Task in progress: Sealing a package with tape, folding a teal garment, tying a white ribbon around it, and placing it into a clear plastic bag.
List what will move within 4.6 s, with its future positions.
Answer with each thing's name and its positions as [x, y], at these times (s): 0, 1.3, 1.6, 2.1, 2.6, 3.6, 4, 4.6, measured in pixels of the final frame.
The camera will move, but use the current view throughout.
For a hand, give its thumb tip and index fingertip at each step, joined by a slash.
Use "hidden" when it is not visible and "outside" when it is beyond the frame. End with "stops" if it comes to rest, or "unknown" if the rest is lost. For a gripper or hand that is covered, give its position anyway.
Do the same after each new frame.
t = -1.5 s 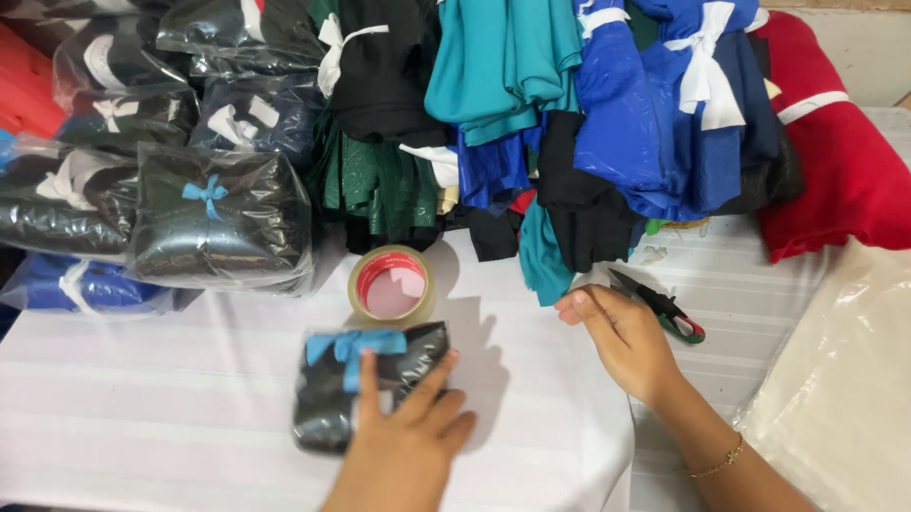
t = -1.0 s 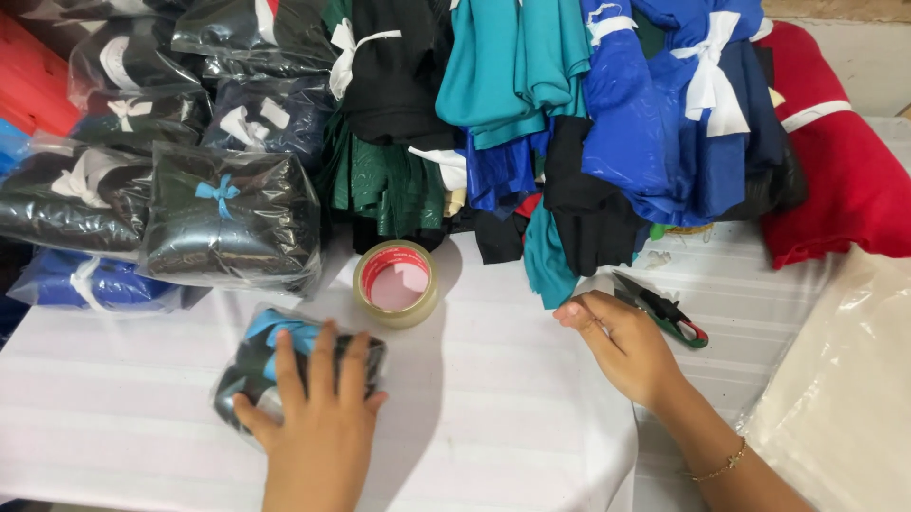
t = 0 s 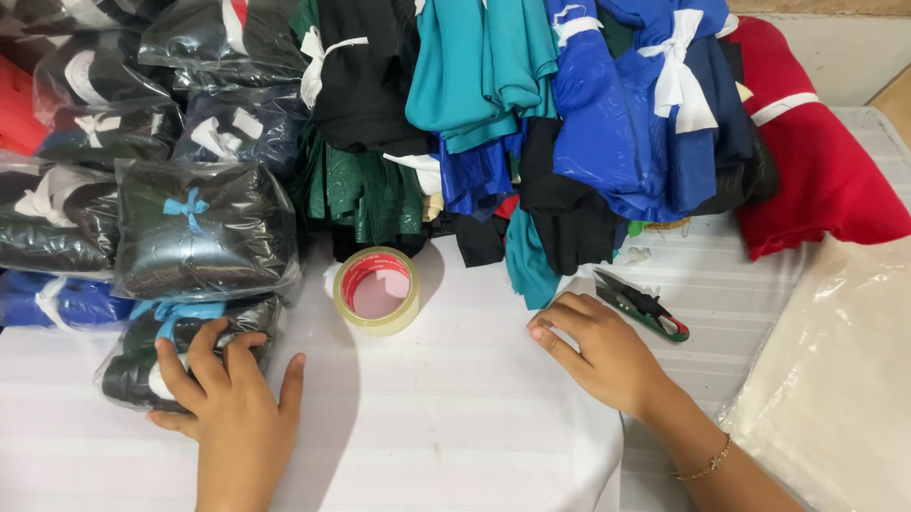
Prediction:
blue garment bundle with large white bow: [675, 97] [675, 97] [675, 97] [675, 97] [675, 97] [695, 107] [680, 101] [673, 114]
left hand: [297, 365]/[255, 352] [511, 319]/[517, 324] [509, 317]/[518, 323] [511, 318]/[517, 325] [511, 317]/[516, 326] [509, 322]/[521, 329] stops
right hand: [537, 333]/[532, 335] [585, 209]/[584, 185] [570, 169]/[574, 122] [559, 188]/[543, 139] [531, 205]/[521, 160] [750, 146]/[763, 125] [646, 149]/[656, 95] [516, 140]/[487, 122]

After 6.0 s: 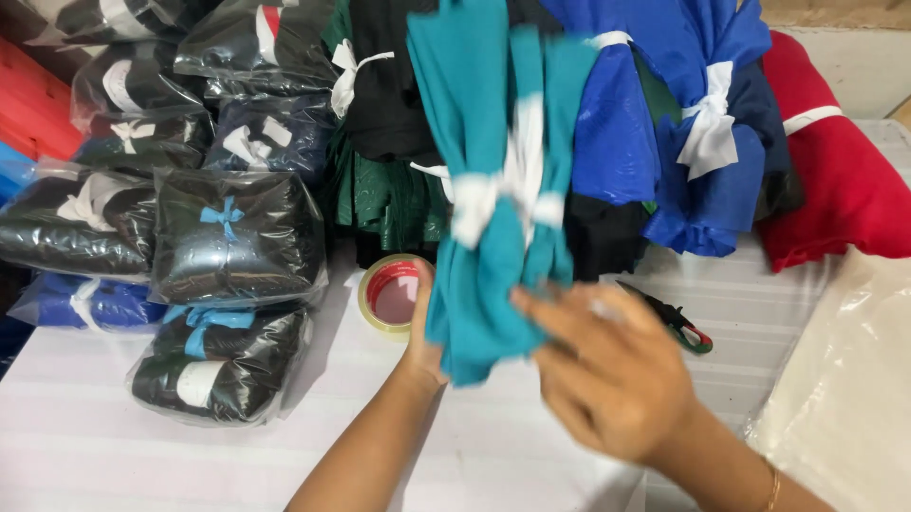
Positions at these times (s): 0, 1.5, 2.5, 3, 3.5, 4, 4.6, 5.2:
teal garment bundle with large white bow: [538, 206] [574, 346] [542, 334] [537, 337] [538, 336] [537, 336] [535, 337] [534, 355]
teal garment bundle with small white knot: [470, 199] [498, 309] [483, 291] stops
clear plastic bag: hidden hidden hidden hidden [842, 397] [729, 400] [741, 389] [739, 378]
left hand: [447, 266]/[504, 252] [507, 288]/[463, 261] [539, 316]/[497, 265] [532, 311]/[518, 293] [535, 313]/[520, 292] [535, 313]/[519, 293] [526, 315]/[514, 272] [524, 341]/[513, 279]
right hand: [541, 359]/[543, 356] [614, 333]/[615, 261] [580, 329]/[576, 288] [649, 370]/[655, 352] [776, 411]/[772, 410] [627, 327]/[631, 328] [655, 278]/[648, 263] [584, 348]/[577, 260]

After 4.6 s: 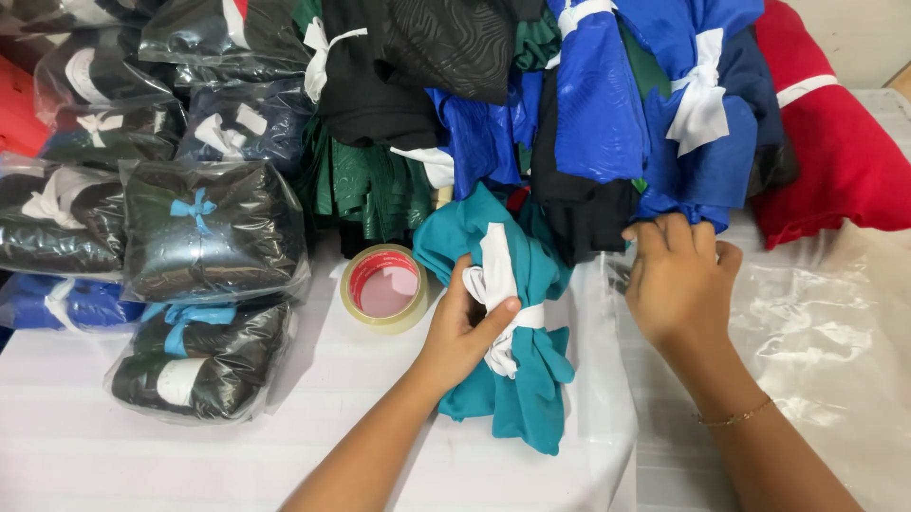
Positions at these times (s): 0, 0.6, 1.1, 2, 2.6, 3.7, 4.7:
teal garment bundle with large white bow: [521, 324] [518, 343] [546, 369] [459, 295] [458, 295] [492, 327] [562, 340]
teal garment bundle with small white knot: [448, 273] [448, 273] [448, 273] [501, 317] [532, 313] [648, 260] [649, 257]
left hand: [513, 302]/[500, 258] [509, 328]/[499, 265] [543, 371]/[553, 295] [415, 275]/[474, 299] [407, 271]/[473, 302] [476, 302]/[493, 262] [547, 363]/[559, 297]
right hand: [645, 260]/[637, 244] [570, 333]/[562, 244] [570, 310]/[571, 266] [529, 347]/[519, 333] [572, 337]/[539, 314] [726, 256]/[725, 255] [633, 272]/[654, 215]

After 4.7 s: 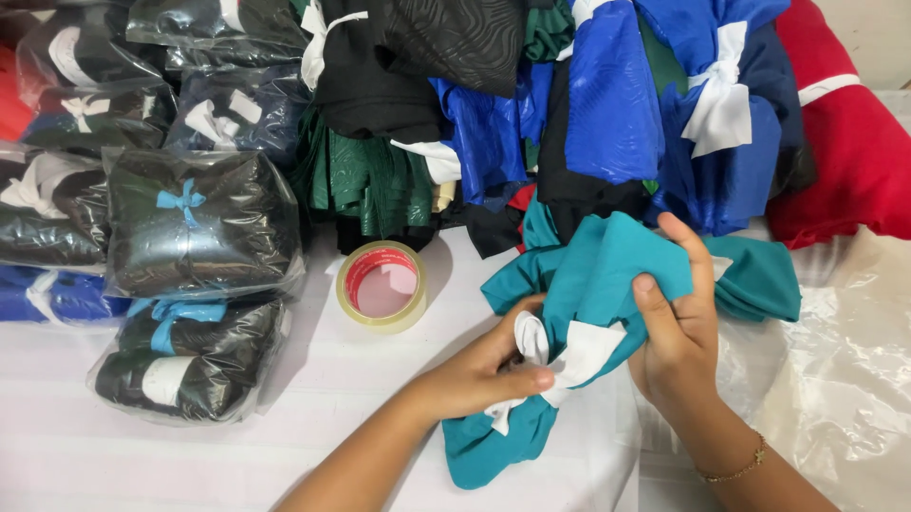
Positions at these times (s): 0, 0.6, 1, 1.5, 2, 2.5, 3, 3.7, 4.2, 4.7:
teal garment bundle with large white bow: [567, 348] [537, 364] [522, 359] [543, 359] [511, 364] [523, 368] [517, 370] [526, 367] [519, 366] [515, 360]
left hand: [551, 374]/[564, 303] [548, 377]/[555, 301] [535, 331]/[525, 268] [557, 371]/[550, 276] [530, 316]/[520, 260] [522, 317]/[526, 256] [526, 320]/[501, 236] [486, 301]/[495, 239] [482, 293]/[506, 269] [527, 321]/[548, 324]
right hand: [643, 279]/[666, 219] [622, 298]/[634, 231] [551, 333]/[587, 233] [585, 312]/[626, 233] [608, 277]/[618, 230] [608, 288]/[640, 237] [614, 279]/[596, 252] [526, 367]/[510, 311] outside/[530, 455] [549, 430]/[546, 409]

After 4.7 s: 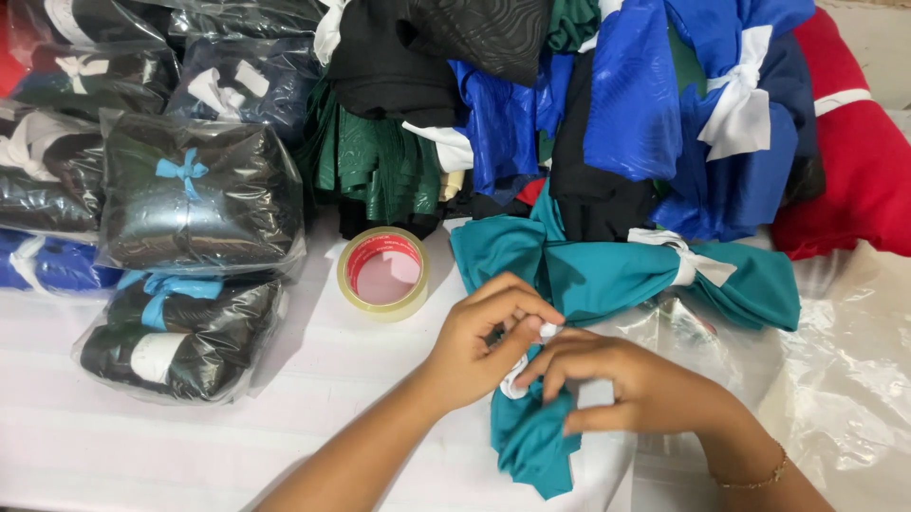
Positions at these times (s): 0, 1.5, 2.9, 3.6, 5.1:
teal garment bundle with large white bow: [524, 356] [526, 353] [529, 345] stops
left hand: [539, 317]/[560, 321] [537, 320]/[551, 295] [534, 359]/[555, 275] [541, 323]/[540, 267] [541, 338]/[551, 278]
right hand: [555, 429]/[552, 407] [566, 493]/[538, 476] [566, 344]/[556, 340] [545, 396]/[570, 381] [559, 405]/[566, 361]

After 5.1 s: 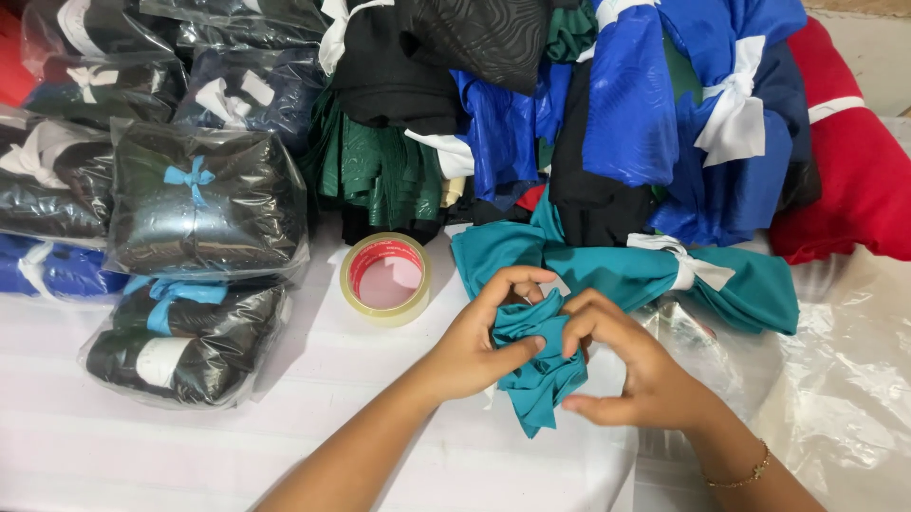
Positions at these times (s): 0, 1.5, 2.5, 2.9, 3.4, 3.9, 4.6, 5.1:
teal garment bundle with large white bow: [530, 341] [529, 344] [531, 347] [534, 357] stops
left hand: [542, 340]/[552, 281] [511, 337]/[545, 278] [518, 336]/[552, 287] [513, 333]/[550, 287] [525, 331]/[548, 284] [504, 345]/[550, 287] [507, 334]/[547, 287] [509, 339]/[549, 289]
right hand: [560, 406]/[567, 363] [543, 404]/[536, 369] [564, 366]/[551, 331] [589, 384]/[568, 381] [554, 355]/[554, 319] [570, 335]/[555, 326] [590, 354]/[579, 355] [604, 358]/[597, 372]

